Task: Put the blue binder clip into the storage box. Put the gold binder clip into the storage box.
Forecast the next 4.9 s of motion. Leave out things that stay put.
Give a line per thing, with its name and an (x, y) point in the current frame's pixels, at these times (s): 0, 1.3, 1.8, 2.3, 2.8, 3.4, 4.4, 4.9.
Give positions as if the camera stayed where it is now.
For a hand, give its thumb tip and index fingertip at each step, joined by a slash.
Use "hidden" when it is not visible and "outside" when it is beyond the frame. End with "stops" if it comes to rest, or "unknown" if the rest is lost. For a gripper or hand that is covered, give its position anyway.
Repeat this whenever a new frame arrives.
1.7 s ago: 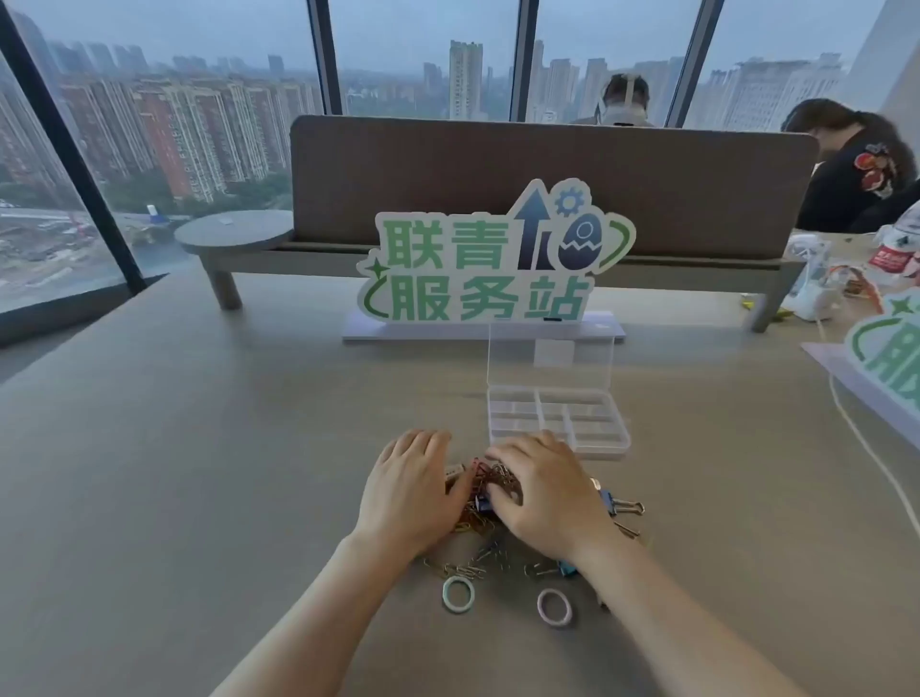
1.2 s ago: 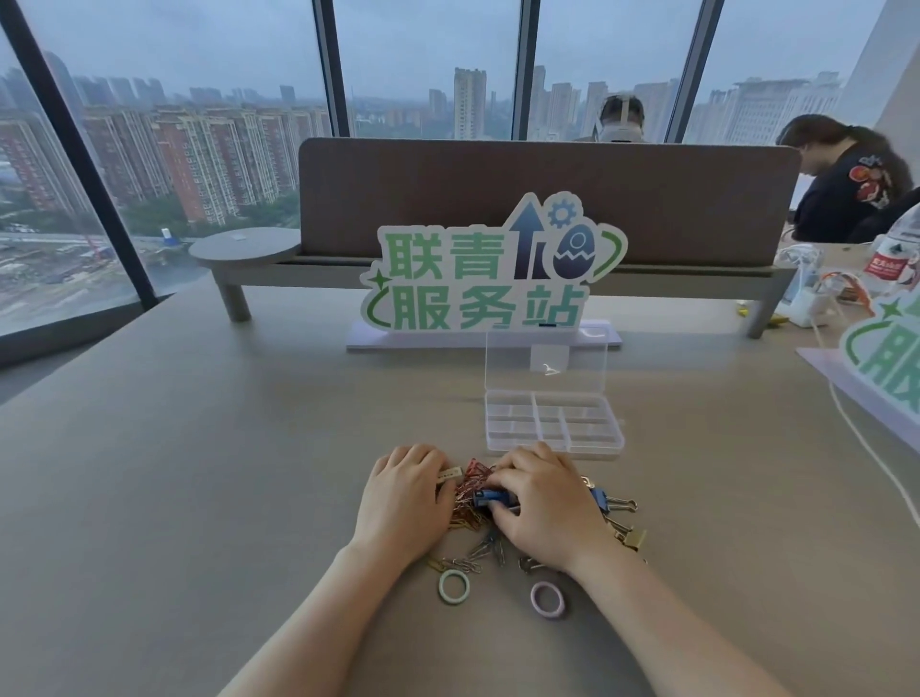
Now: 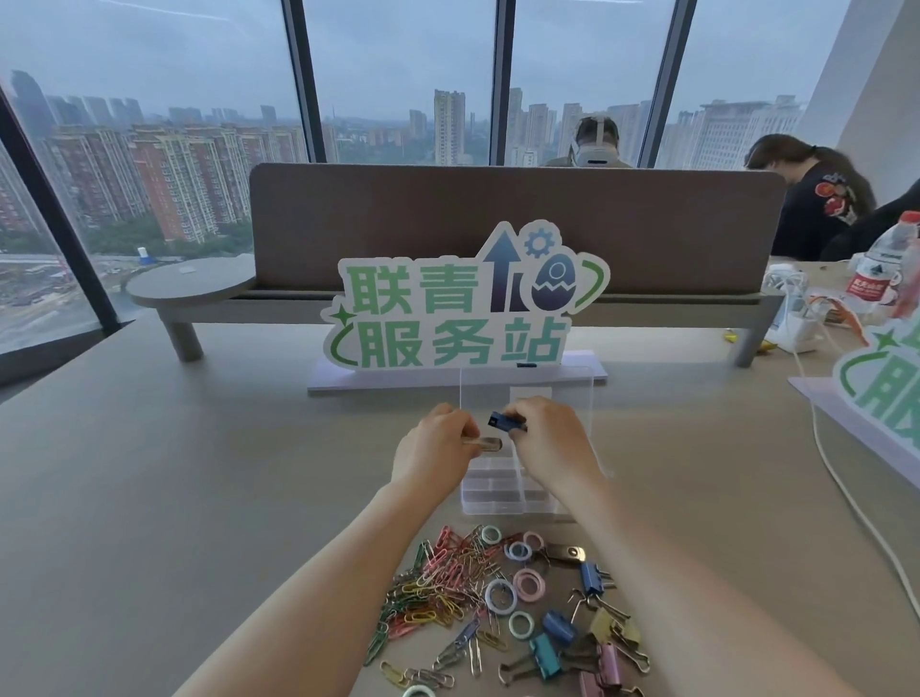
white USB drive: (483, 443) hidden (484, 464) stops
blue USB drive: (506, 421) (489, 448) stops
shiny gold metal clip: (565, 553) (565, 553) (565, 553) (561, 538) (569, 547) (575, 491) (582, 485) (583, 498)
blue binder clip: (591, 578) (591, 578) (591, 578) (591, 578) (590, 580) (603, 529) (590, 458) (574, 463)
left hand: (479, 440)/(475, 433) (483, 448)/(473, 446) (479, 468)/(482, 465) (558, 533)/(557, 514) (573, 539)/(569, 527) (578, 492)/(573, 488) (589, 483)/(579, 473) (582, 481)/(576, 475)
right hand: (518, 428)/(502, 421) (507, 443)/(492, 441) (549, 457)/(526, 458) (577, 535)/(573, 537) (594, 580)/(600, 571) (601, 546)/(607, 533) (587, 468)/(589, 453) (571, 469)/(572, 458)

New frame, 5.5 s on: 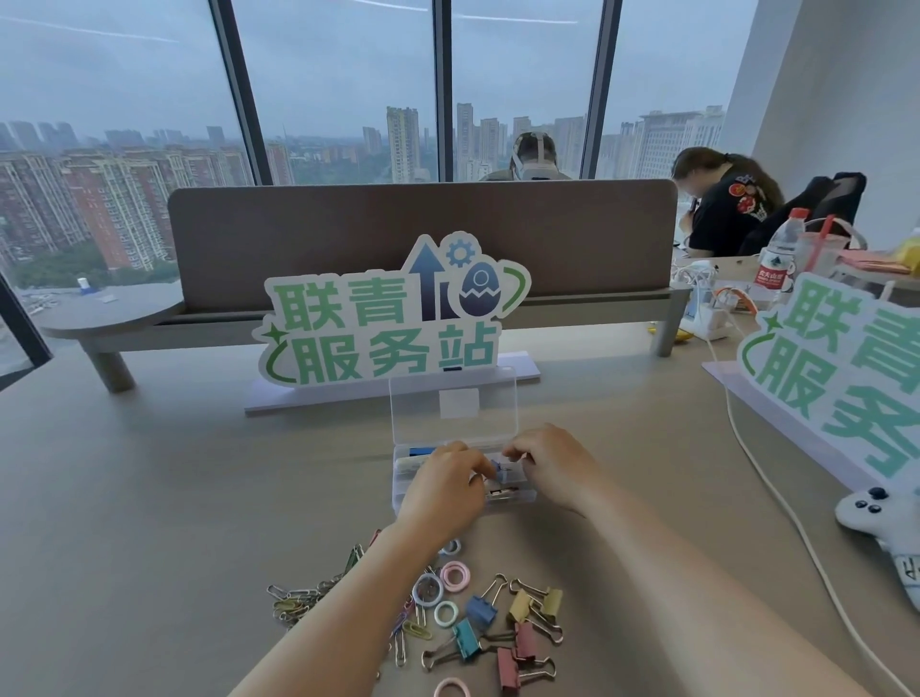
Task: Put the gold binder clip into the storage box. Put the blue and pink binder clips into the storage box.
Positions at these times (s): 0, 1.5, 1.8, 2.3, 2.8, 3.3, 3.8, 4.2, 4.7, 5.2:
yellow-gold binder clip: (520, 606) (518, 606) (508, 588) (471, 469) (483, 453) (495, 462) (497, 472) (491, 469) stops
yellow-gold binder clip: (552, 602) (555, 596) (556, 561) (531, 464) (518, 453) (520, 457) (518, 466) stops
left hand: (476, 471)/(497, 470) (519, 615)/(530, 588) (509, 596)/(519, 568) (471, 474)/(476, 448) (482, 450)/(487, 434) (498, 461)/(499, 446) (501, 467)/(503, 458) (491, 461)/(496, 452) (483, 519)/(490, 511) (504, 612)/(498, 577)
right hand: (536, 459)/(506, 453) (555, 608)/(554, 592) (559, 574)/(556, 563) (534, 472)/(536, 467) (517, 458)/(514, 447) (518, 460)/(512, 448) (518, 460)/(509, 454) (524, 457)/(510, 451) (509, 545)/(508, 547) (530, 654)/(518, 621)

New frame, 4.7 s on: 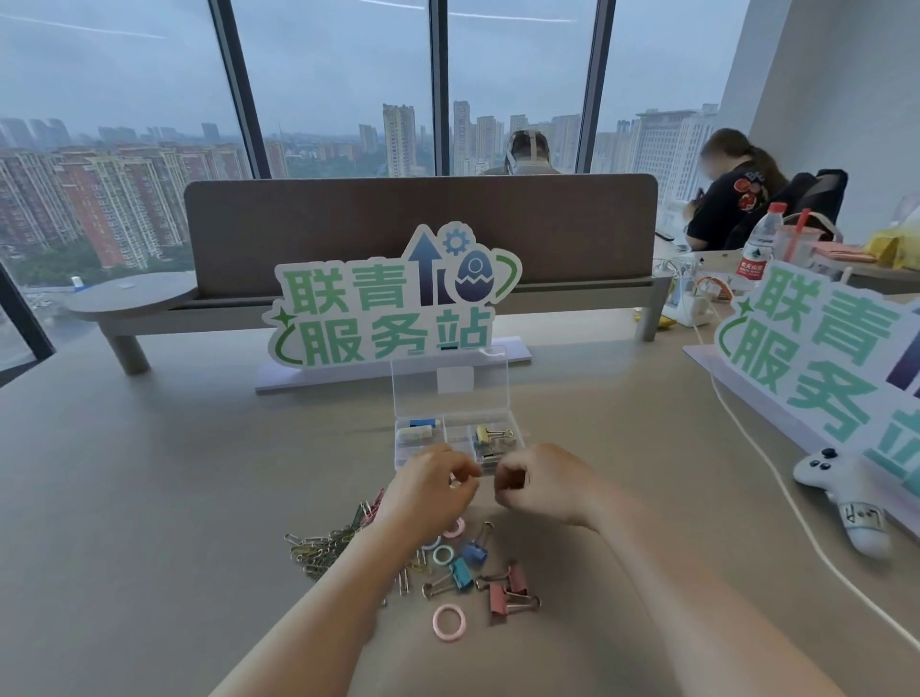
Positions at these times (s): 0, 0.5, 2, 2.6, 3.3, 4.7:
blue binder clip: (474, 553) (474, 546) (444, 413) (450, 417) (452, 427) (452, 427)
pink binder clip: (516, 578) (512, 572) (506, 411) (502, 414) hidden (500, 434)
teal binder clip: (461, 573) (461, 573) (461, 573) (461, 573) (461, 573) (448, 541)
pink binder clip: (497, 599) (497, 599) (497, 599) (497, 599) (497, 599) (502, 546)
left hand: (477, 476)/(483, 470) (495, 551)/(490, 524) (447, 415)/(449, 393) (453, 419)/(454, 399) (443, 434)/(450, 427) (460, 550)/(464, 514)
right hand: (499, 497)/(499, 500) (516, 584)/(507, 559) (505, 404)/(503, 407) (500, 409)/(497, 413) (496, 437)/(486, 439) (499, 562)/(485, 544)

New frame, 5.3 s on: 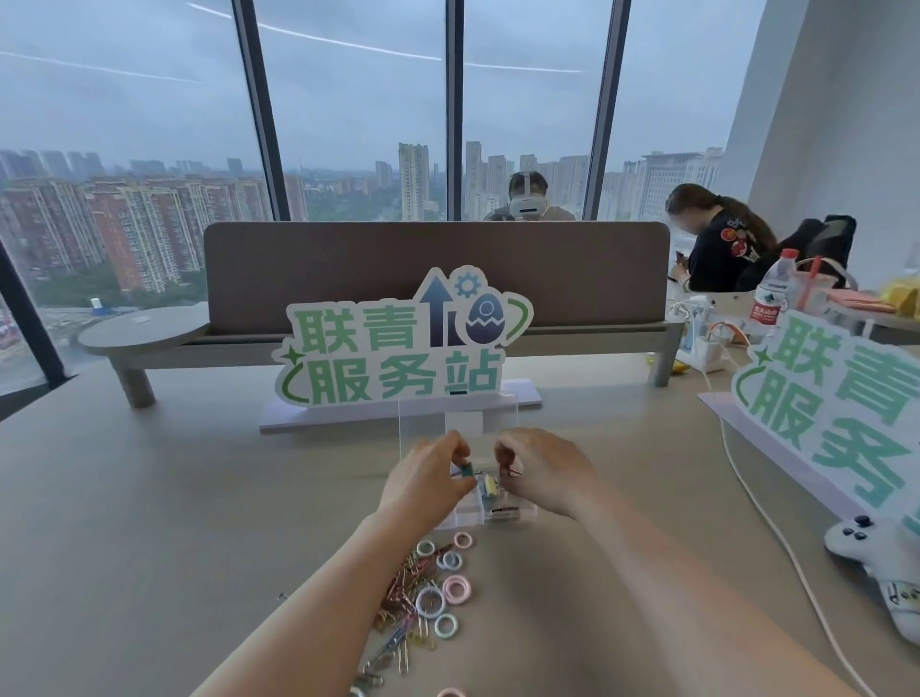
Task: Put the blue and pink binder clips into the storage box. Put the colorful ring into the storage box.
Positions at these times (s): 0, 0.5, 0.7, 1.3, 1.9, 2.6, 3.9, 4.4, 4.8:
pink binder clip: (506, 467) (498, 451) (494, 454) (487, 467) stops
large mint green ring: outside outside outside outside outside outside (361, 686) (362, 694) (363, 684)
light blue ring: (430, 602) (430, 602) (430, 602) (430, 602) (430, 602) (418, 602) (337, 695) outside hidden
left hand: (475, 475)/(467, 451) (487, 463)/(478, 446) (488, 462)/(480, 448) (473, 459)/(473, 445) (438, 538)/(447, 537) (432, 608)/(432, 607) outside outside outside
right hand: (505, 477)/(505, 467) (495, 462)/(496, 455) (488, 467)/(490, 454) (496, 458)/(492, 453) (474, 553)/(463, 552) (458, 590)/(469, 590) outside outside outside

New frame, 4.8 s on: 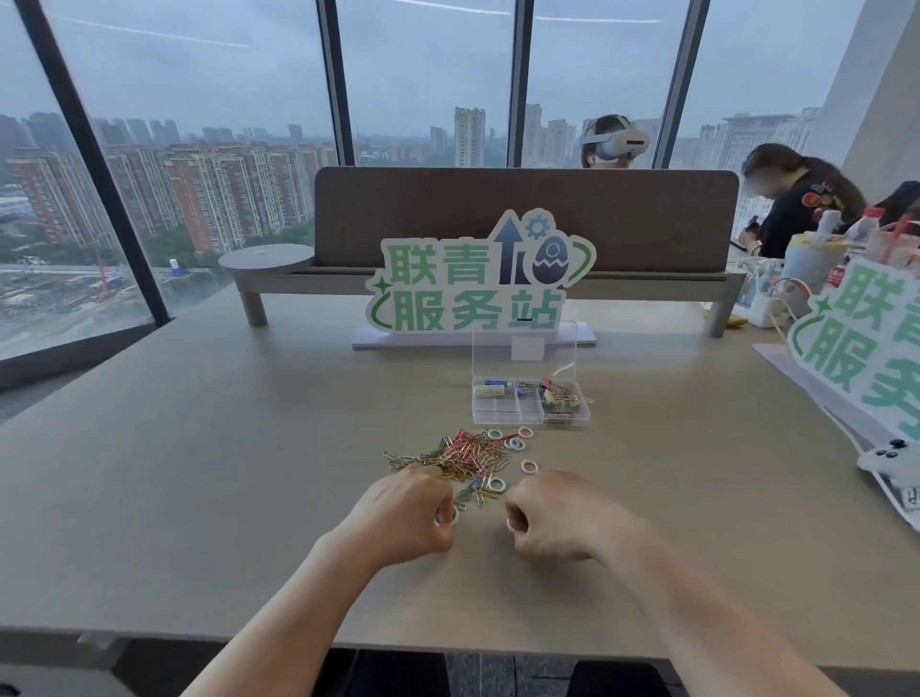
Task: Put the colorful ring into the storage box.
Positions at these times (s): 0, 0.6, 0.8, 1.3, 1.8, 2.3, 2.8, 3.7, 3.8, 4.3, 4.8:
left hand: (449, 516)/(451, 519) (498, 407)/(499, 408) (510, 392)/(511, 393) (528, 386)/(529, 389) (528, 396)/(530, 398) (504, 389)/(516, 392) (500, 401)/(509, 404) (494, 424)/(495, 429) (498, 422)/(500, 426) (510, 438)/(513, 437) (514, 429)/(515, 431)
right hand: (523, 529)/(525, 530) (539, 405)/(543, 406) (538, 395)/(542, 397) (541, 388)/(542, 386) (541, 392)/(541, 390) (536, 396)/(530, 397) (534, 397)/(526, 398) (528, 432)/(525, 432) (528, 433)/(520, 435) (524, 451)/(519, 448) (528, 461)/(531, 447)

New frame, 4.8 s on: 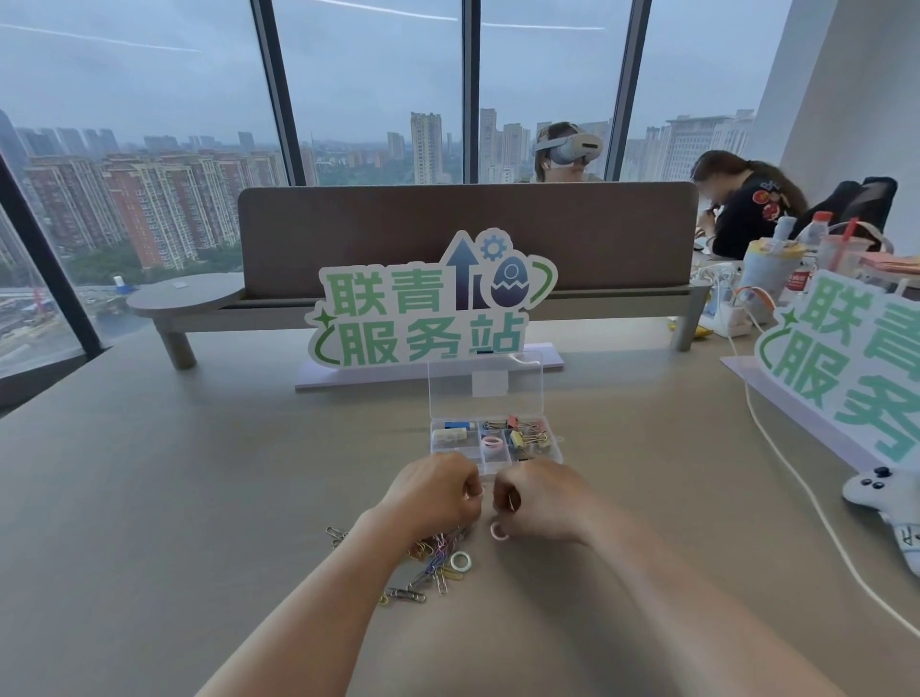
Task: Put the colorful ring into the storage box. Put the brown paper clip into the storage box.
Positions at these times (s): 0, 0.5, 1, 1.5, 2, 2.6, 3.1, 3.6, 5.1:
bunch of colorful paper clips: (434, 556) (434, 556) (434, 556) (434, 556) (434, 556) (434, 556) (434, 556) (434, 556) (423, 535)
left hand: (477, 489)/(479, 489) (462, 548)/(465, 544) (462, 563)/(463, 551) (471, 472)/(470, 472) (482, 446)/(481, 444) (495, 451)/(492, 446) (490, 446)/(497, 444) (413, 473)/(433, 465) (408, 546)/(421, 543)
right hand: (496, 527)/(498, 508) (497, 524)/(501, 524) (504, 528)/(503, 531) (514, 455)/(515, 462) (503, 452)/(497, 453) (517, 437)/(507, 443) (514, 445)/(503, 448) (470, 495)/(456, 486) (444, 536)/(437, 539)

